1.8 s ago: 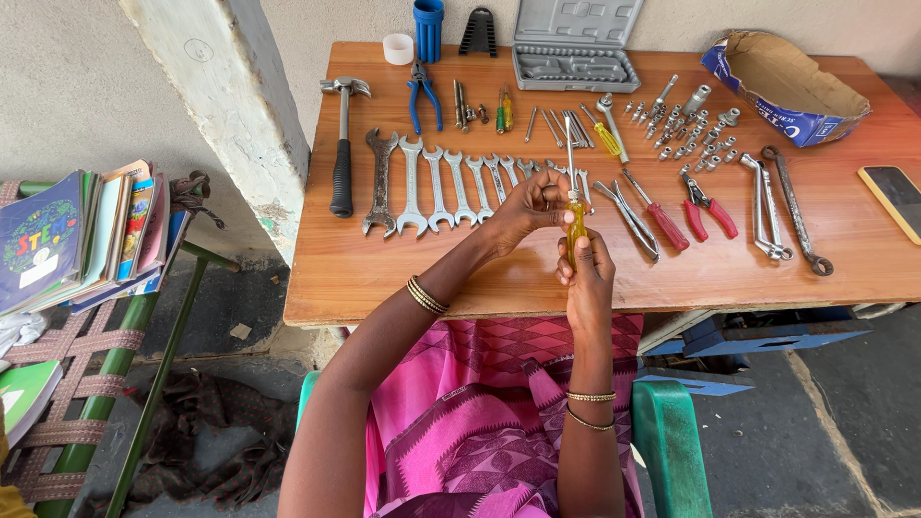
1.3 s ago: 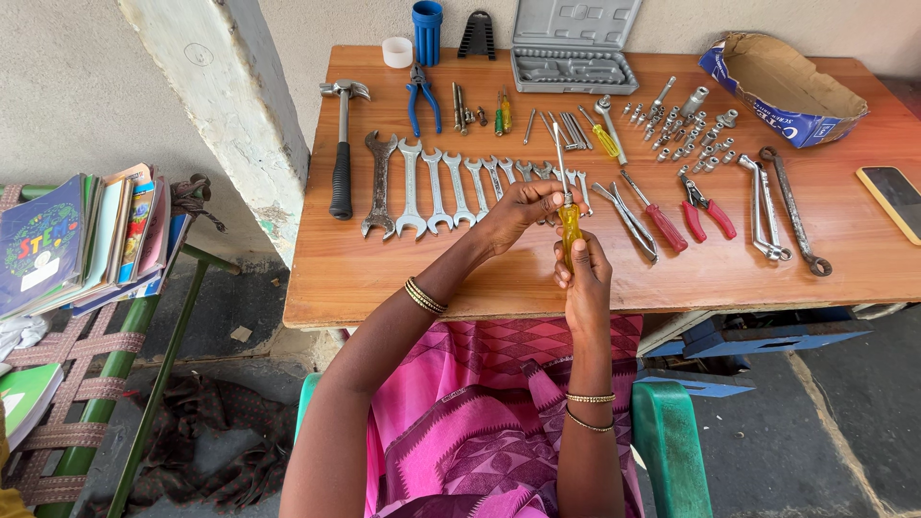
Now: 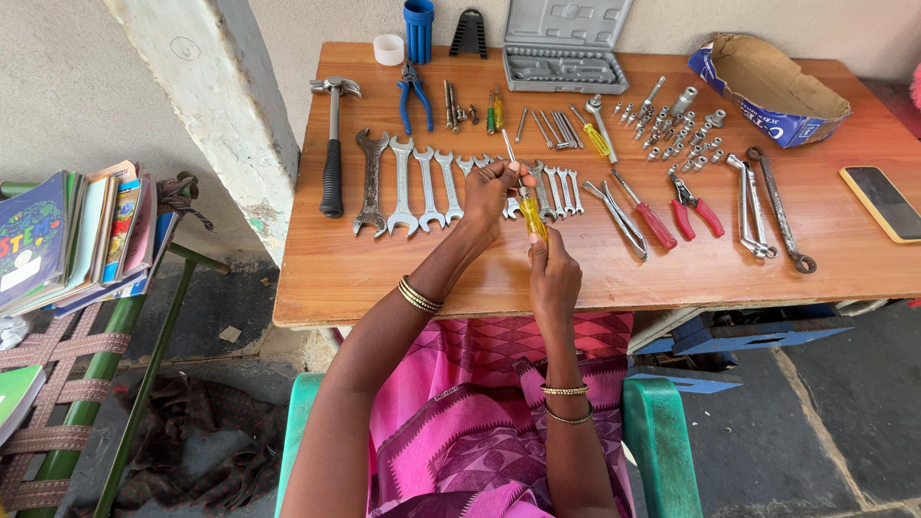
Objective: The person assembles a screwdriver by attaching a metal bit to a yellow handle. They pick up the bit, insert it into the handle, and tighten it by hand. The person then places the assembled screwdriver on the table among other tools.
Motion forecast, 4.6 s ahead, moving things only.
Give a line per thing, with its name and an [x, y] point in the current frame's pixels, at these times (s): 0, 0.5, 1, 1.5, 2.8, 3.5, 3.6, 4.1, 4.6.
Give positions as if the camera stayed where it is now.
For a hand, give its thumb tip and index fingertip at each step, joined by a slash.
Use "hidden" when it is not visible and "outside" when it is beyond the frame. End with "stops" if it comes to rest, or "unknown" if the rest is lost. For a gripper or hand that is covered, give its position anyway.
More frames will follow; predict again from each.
yellow screwdriver handle: [534, 219] [573, 247] [579, 254] [546, 250] [553, 248] [543, 255] stops
long metal screwdriver bit: [514, 161] [559, 178] [562, 186] [499, 192] [528, 189] stops
left hand: [518, 163]/[529, 169] [572, 220]/[587, 213] [572, 224]/[597, 222] [442, 107]/[513, 83] [516, 155]/[528, 163] [518, 157]/[531, 171] [518, 158]/[531, 172] [519, 159]/[533, 172] [521, 160]/[520, 154]
right hand: [536, 233]/[536, 233] [564, 251]/[578, 243] [559, 256]/[587, 246] [539, 254]/[557, 241] [538, 252]/[560, 240] [537, 257]/[550, 232] stops

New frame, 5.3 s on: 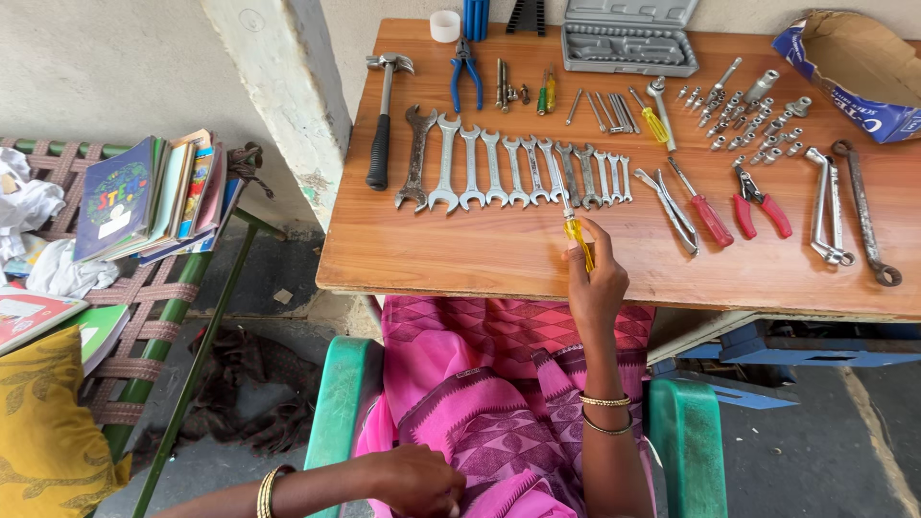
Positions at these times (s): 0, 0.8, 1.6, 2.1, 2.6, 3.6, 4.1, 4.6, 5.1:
long metal screwdriver bit: [558, 180] [555, 180] [556, 180] [555, 181] [554, 184] [552, 186] [550, 181] [570, 174] [514, 216]
left hand: [453, 513]/[457, 500] outside [413, 503]/[415, 495] [430, 495]/[441, 478] [413, 504]/[411, 503] [435, 486]/[446, 473] [461, 413]/[470, 381] [512, 132]/[508, 124] [488, 181]/[508, 156]
right hand: [573, 242]/[584, 221] [570, 240]/[580, 219] [570, 241]/[580, 221] [570, 242]/[580, 223] [569, 242]/[581, 224] [567, 242]/[578, 224] [571, 237]/[578, 218] [580, 232]/[589, 216] [559, 247]/[556, 231]

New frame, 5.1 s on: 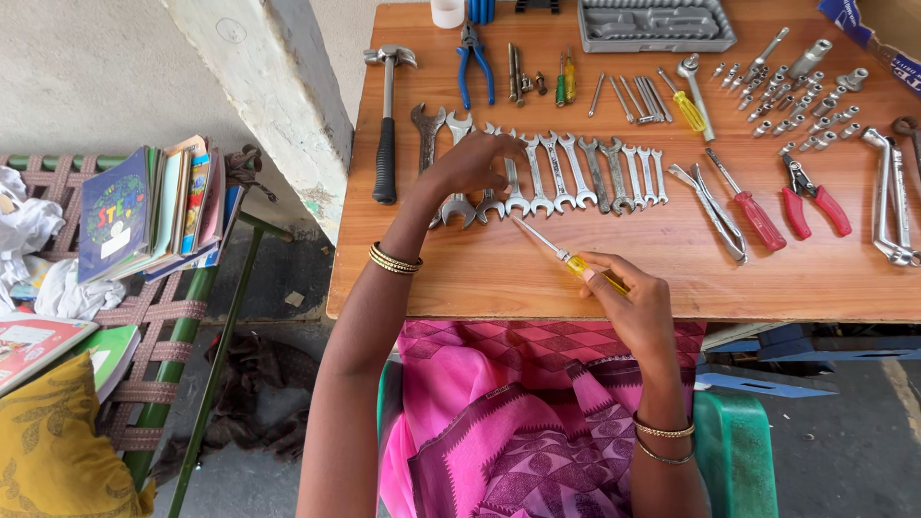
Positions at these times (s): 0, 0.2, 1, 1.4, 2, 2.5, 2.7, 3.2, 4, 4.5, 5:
left hand: [504, 192]/[525, 163] [502, 195]/[520, 179] stops

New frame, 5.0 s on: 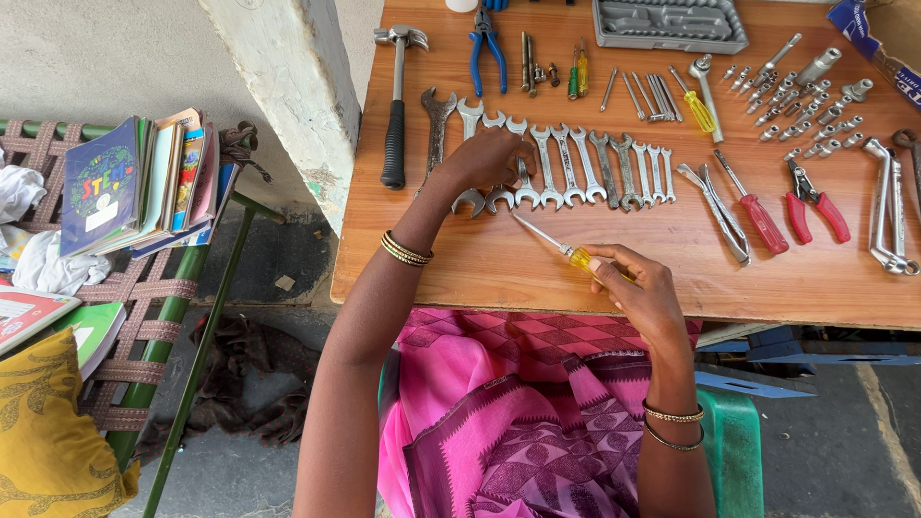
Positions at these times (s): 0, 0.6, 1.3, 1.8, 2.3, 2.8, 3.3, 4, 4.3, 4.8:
yellow screwdriver handle: [594, 266] [584, 285] [573, 300] [554, 333] [602, 320] [674, 316] [675, 323] [643, 308] [646, 310] [637, 323]
long metal screwdriver bit: [538, 232] [527, 254] [519, 258] [489, 292] [545, 253] [645, 227] [667, 237] [637, 228] [643, 230] [635, 234]
left hand: [514, 187]/[530, 171] [504, 156]/[517, 135] [358, 266]/[360, 245] [379, 304]/[378, 291] [505, 253]/[501, 216] [657, 279]/[680, 272] [678, 278]/[702, 297] [642, 265]/[656, 287] [642, 276]/[660, 279] [638, 279]/[656, 288]
right hand: [597, 264]/[586, 250] [586, 285]/[573, 271] [573, 301]/[563, 281] [560, 324]/[540, 315] [615, 309]/[591, 291] [697, 304]/[662, 288] [688, 313]/[657, 328] [646, 304]/[621, 319] [644, 307]/[623, 315] [645, 312]/[617, 329]

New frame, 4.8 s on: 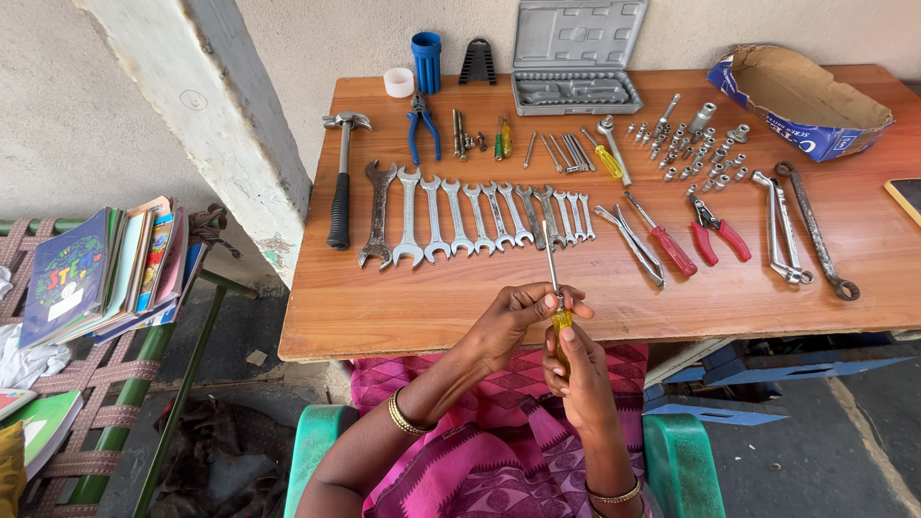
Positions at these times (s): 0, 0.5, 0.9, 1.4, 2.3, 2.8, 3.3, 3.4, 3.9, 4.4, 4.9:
yellow screwdriver handle: [564, 338] [559, 350] [559, 348] [554, 349] [551, 353] [548, 353] [546, 353] [544, 353] [538, 350] stops
long metal screwdriver bit: [551, 260] [546, 273] [543, 273] [537, 276] [532, 278] [530, 278] [529, 279] [527, 279] [520, 278] [515, 278] [513, 278]
left hand: [557, 298]/[574, 305] [540, 307]/[577, 316] [515, 293]/[561, 310] [507, 288]/[566, 314] [499, 288]/[556, 315] [500, 287]/[551, 311] [499, 286]/[544, 309] [497, 287]/[547, 312] [503, 296]/[540, 310] [504, 296]/[526, 312] [500, 295]/[526, 308]
right hand: [570, 328]/[551, 347] [575, 338]/[565, 370] [575, 336]/[562, 367] [573, 338]/[559, 371] [572, 338]/[557, 373] [569, 337]/[553, 372] [569, 337]/[553, 373] [567, 337]/[551, 372] [562, 334]/[546, 370] [557, 334]/[541, 369] [552, 336]/[539, 369]

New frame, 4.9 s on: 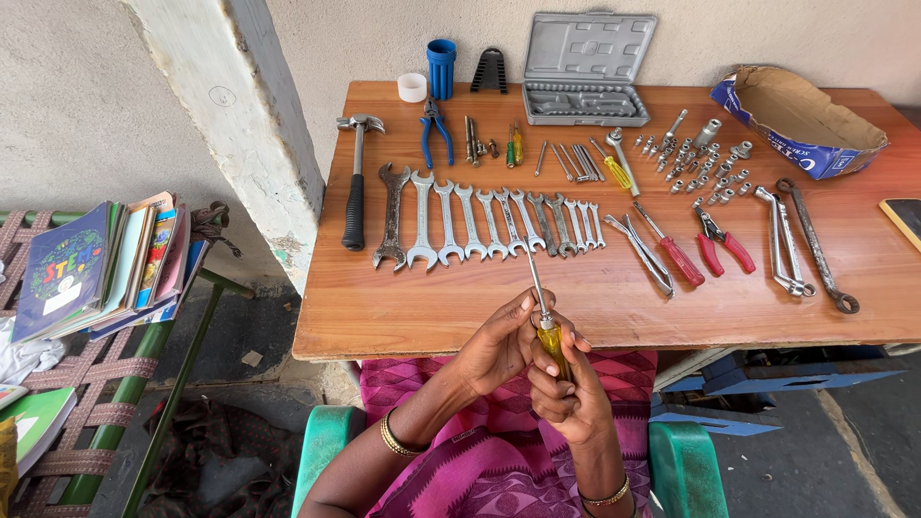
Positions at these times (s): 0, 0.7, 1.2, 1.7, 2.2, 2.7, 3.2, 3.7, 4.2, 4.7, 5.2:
yellow screwdriver handle: [553, 351] [553, 354] [552, 355] [552, 355] [553, 355] [550, 355] [536, 358] [513, 358] [510, 357] [534, 409] [683, 274]
long metal screwdriver bit: [535, 279] [536, 281] [535, 283] [535, 283] [533, 284] [531, 283] [507, 286] [485, 287] [487, 284] [358, 216] [561, 210]
left hand: [525, 295]/[550, 309] [526, 298]/[561, 322] [522, 298]/[553, 319] [538, 311]/[547, 317] [546, 326]/[555, 326] [526, 301]/[551, 308] [499, 275]/[515, 288] [486, 284]/[487, 285] [489, 280]/[486, 280] [315, 203]/[330, 196] [562, 212]/[567, 219]
right hand: [570, 338]/[556, 370] [573, 339]/[557, 371] [572, 339]/[556, 374] [571, 341]/[555, 373] [569, 344]/[554, 376] [566, 343]/[554, 373] [551, 344]/[536, 375] [527, 349]/[510, 377] [520, 354]/[498, 374] [544, 401]/[534, 427] [655, 281]/[658, 282]

